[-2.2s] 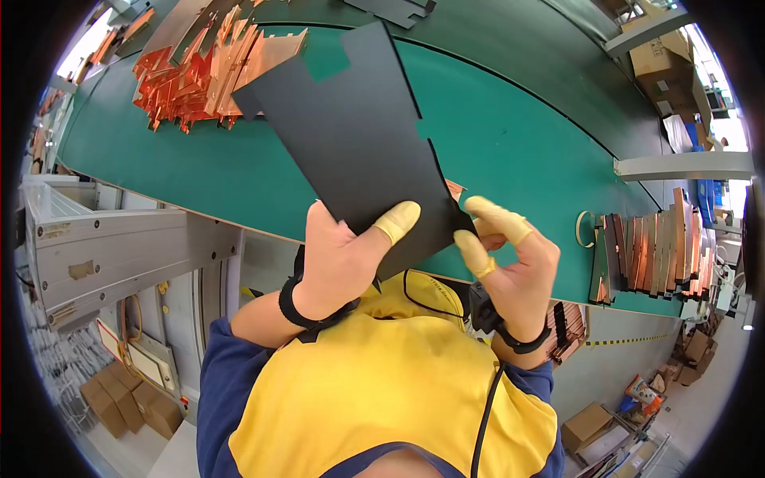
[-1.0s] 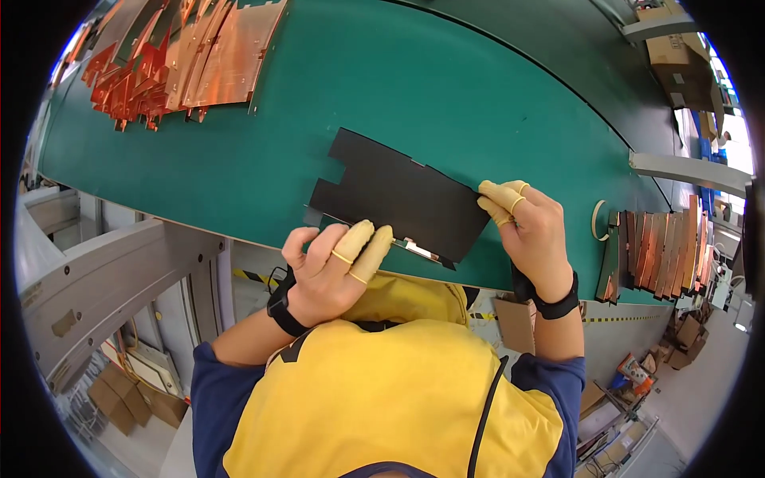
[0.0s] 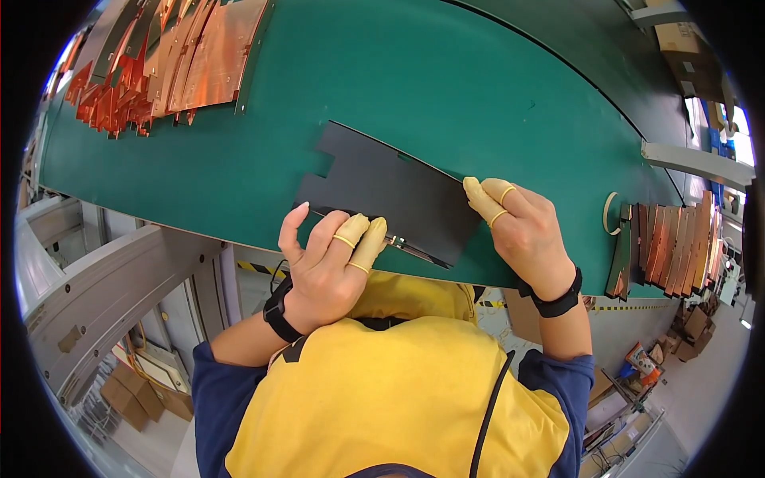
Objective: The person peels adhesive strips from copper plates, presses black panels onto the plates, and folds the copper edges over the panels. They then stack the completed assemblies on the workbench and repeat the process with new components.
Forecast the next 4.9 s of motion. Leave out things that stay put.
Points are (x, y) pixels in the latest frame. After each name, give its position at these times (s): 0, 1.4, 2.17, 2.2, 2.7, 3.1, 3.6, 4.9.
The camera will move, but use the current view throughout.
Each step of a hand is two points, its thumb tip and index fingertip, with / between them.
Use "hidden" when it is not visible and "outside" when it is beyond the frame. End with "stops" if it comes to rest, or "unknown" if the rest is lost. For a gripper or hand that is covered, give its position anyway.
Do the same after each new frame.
black notched panel: (388, 195) (392, 195) (393, 197) (393, 197) (395, 198) (393, 203) (397, 229) (397, 222)
copper plate with folded edges: (397, 240) (401, 241) (400, 244) (400, 244) (403, 244) (402, 252) (408, 197) (406, 172)
left hand: (370, 242)/(377, 224) (369, 246)/(380, 228) (366, 242)/(381, 232) (366, 242)/(381, 232) (368, 244)/(378, 228) (368, 252)/(383, 237) (352, 235)/(356, 204) (340, 229)/(359, 188)
right hand: (489, 207)/(467, 184) (496, 218)/(462, 187) (499, 216)/(464, 187) (499, 216)/(464, 186) (493, 221)/(466, 186) (483, 229)/(469, 210) (496, 263)/(490, 235) (444, 227)/(418, 199)

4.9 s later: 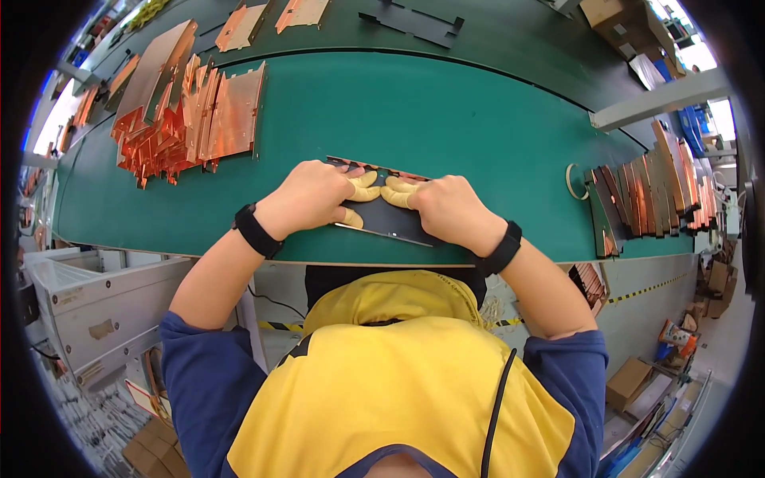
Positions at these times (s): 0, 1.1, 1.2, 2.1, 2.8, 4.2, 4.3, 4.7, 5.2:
black notched panel: (382, 210) (425, 211) (429, 212) (495, 271) (487, 281) (475, 295) (479, 293) (503, 288) (486, 202)
copper plate with folded edges: (380, 171) (355, 162) (361, 158) (439, 232) (432, 231) (436, 243) (438, 241) (449, 238) (495, 170)
left hand: (343, 222)/(352, 194) (403, 198)/(413, 183) (415, 191)/(423, 177) (459, 254)/(470, 241) (472, 255)/(471, 238) (472, 266)/(469, 256) (470, 261)/(468, 253) (489, 271)/(489, 266) (468, 211)/(480, 179)
right hand: (415, 205)/(394, 191) (442, 183)/(436, 176) (450, 180)/(441, 172) (490, 259)/(492, 239) (476, 267)/(483, 250) (472, 287)/(481, 258) (476, 284)/(486, 257) (500, 272)/(504, 262) (529, 194)/(526, 194)

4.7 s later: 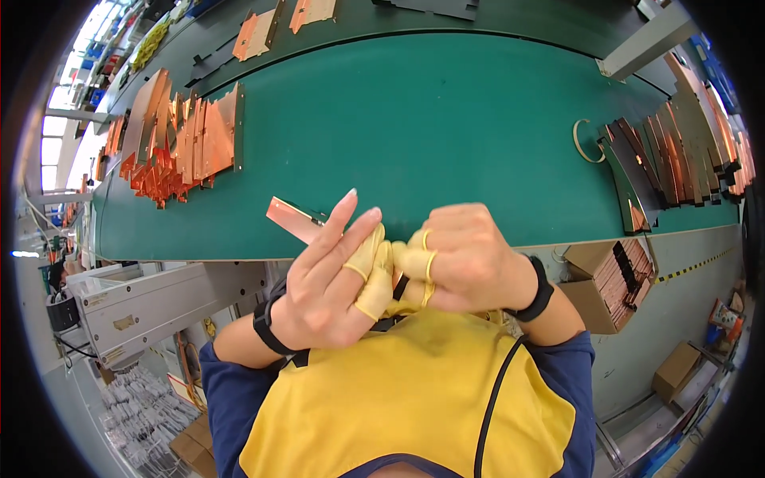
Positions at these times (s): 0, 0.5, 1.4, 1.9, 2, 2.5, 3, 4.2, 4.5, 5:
black notched panel: (400, 287) (407, 184) (558, 189) (642, 127) (639, 125) (632, 116) (629, 115) hidden hidden hidden
copper plate with folded edges: (320, 234) (413, 146) (588, 164) (657, 168) (654, 163) (643, 150) (642, 156) (646, 168) stops
left hand: (383, 267)/(373, 261) (368, 200)/(362, 164) (471, 217)/(501, 197) (473, 216)/(493, 200) (465, 217)/(484, 200) (438, 226)/(445, 205) (432, 225)/(437, 203) (646, 185)/(639, 195) (642, 183)/(636, 193) (640, 188)/(634, 196)
right hand: (406, 267)/(396, 256) (466, 166)/(467, 166) (628, 238)/(541, 194) (658, 210)/(680, 155) (653, 205)/(676, 152) (640, 184)/(663, 130) (644, 200)/(665, 151) (657, 209)/(664, 193) (658, 208)/(662, 190) (652, 211)/(656, 190)

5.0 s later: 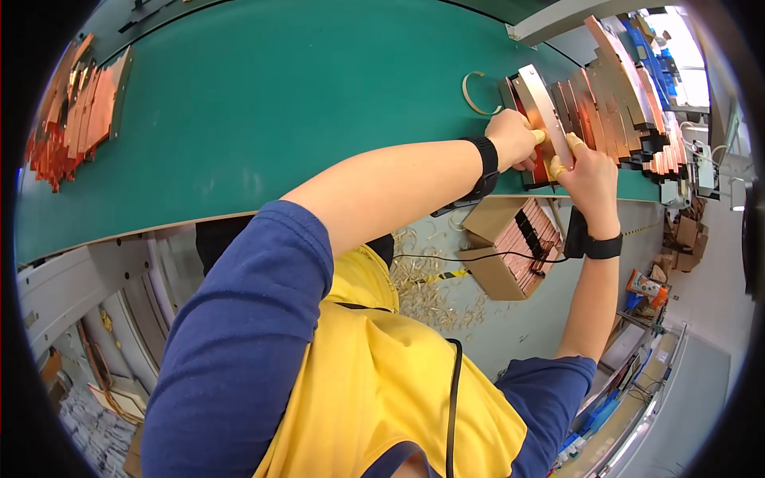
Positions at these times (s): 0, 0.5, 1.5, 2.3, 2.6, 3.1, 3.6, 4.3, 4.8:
black notched panel: hidden (526, 104) hidden (545, 74) (548, 70) hidden hidden hidden hidden
copper plate with folded edges: (541, 117) (541, 102) (530, 105) (541, 111) (546, 112) (552, 128) stops
black notched panel: outside outside outside outside outside outside (134, 35) (156, 85) (156, 85)
copper plate with folded edges: outside outside outside outside outside outside outside outside (138, 106)
left hand: (539, 137)/(532, 147) (521, 131)/(518, 130) (538, 93)/(538, 92) (551, 124)/(541, 103) (546, 121)/(544, 111) (125, 175)/(131, 135) (96, 165)/(101, 146) (108, 194)/(105, 170) (149, 224)/(138, 194)
right hand: (556, 161)/(561, 138) (557, 138)/(567, 114) (542, 145)/(568, 104) (530, 140)/(567, 110) (536, 131)/(573, 99) outside (158, 17)/(146, 21) outside (203, 52)/(200, 37)

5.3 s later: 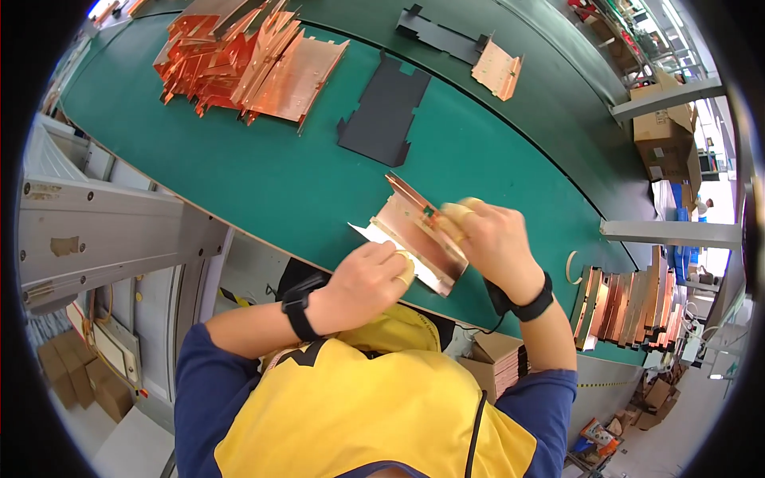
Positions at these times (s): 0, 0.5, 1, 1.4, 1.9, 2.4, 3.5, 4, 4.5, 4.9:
black notched panel: (385, 111) (385, 111) (385, 111) (385, 111) (385, 111) (385, 111) (385, 111) (399, 121) (474, 211) (476, 194)
copper plate with folded edges: (412, 237) (410, 257) (418, 241) (406, 254) (412, 261) (410, 270) (423, 241) (407, 240) (416, 222) (418, 223)
thin adhesive backing strip: (404, 243) (403, 261) (410, 254) (402, 261) (407, 266) hidden hidden hidden hidden hidden
left hand: (391, 285)/(407, 267) (387, 302)/(406, 284) (387, 289)/(396, 278) (379, 297)/(392, 287) (380, 299)/(388, 291) (388, 298)/(391, 288) (391, 287)/(407, 275) (370, 277)/(385, 263) (386, 256)/(402, 238) (398, 250)/(404, 238)
right hand: (444, 227)/(447, 220) (388, 218)/(385, 215) (563, 338)/(566, 339) (412, 226)/(404, 211) (408, 220)/(396, 214) (379, 236)/(374, 233) (530, 298)/(541, 309) (432, 156)/(453, 166) (522, 230)/(529, 229) (530, 226)/(535, 215)

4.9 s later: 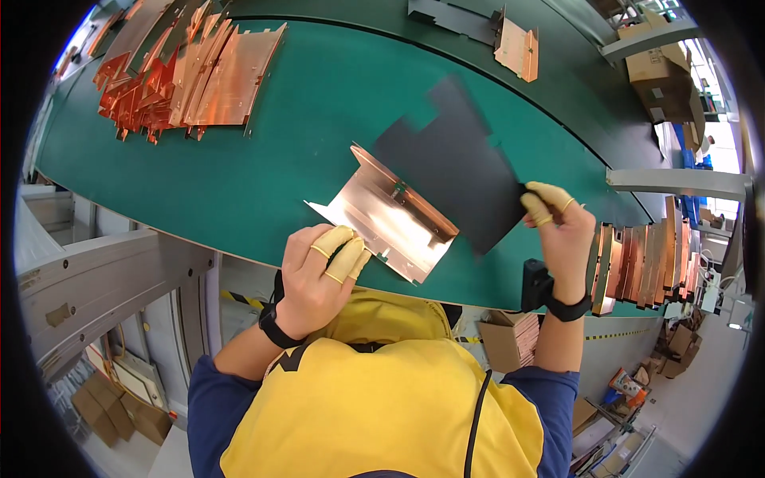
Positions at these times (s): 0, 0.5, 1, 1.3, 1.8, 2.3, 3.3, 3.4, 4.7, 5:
black notched panel: (454, 165) (387, 207) (387, 205) (388, 205) (385, 205) (385, 206) (384, 234) (388, 237) (647, 261) (647, 261)
copper plate with folded edges: (385, 215) (396, 251) (391, 247) (392, 248) (388, 247) (389, 249) (393, 273) (399, 204) (646, 267) (646, 267)
copper plate with folded edges: (516, 49) (516, 49) (516, 49) (516, 49) (516, 49) (516, 49) (516, 49) (516, 49) (516, 49) (614, 69)
left hand: (360, 257)/(361, 244) (374, 244)/(375, 229) (378, 244)/(374, 223) (377, 246)/(375, 223) (378, 244)/(373, 225) (377, 248)/(372, 229) (344, 235)/(365, 197) (342, 241)/(366, 201) (417, 259)/(423, 231) (387, 269)/(392, 234)
right hand: (518, 200)/(523, 186) (461, 224)/(460, 209) (457, 221)/(455, 207) (457, 223)/(455, 211) (457, 228)/(450, 218) (460, 233)/(448, 221) (422, 271)/(418, 228) (418, 280)/(415, 236) (637, 262)/(659, 246) (593, 93)/(597, 102)

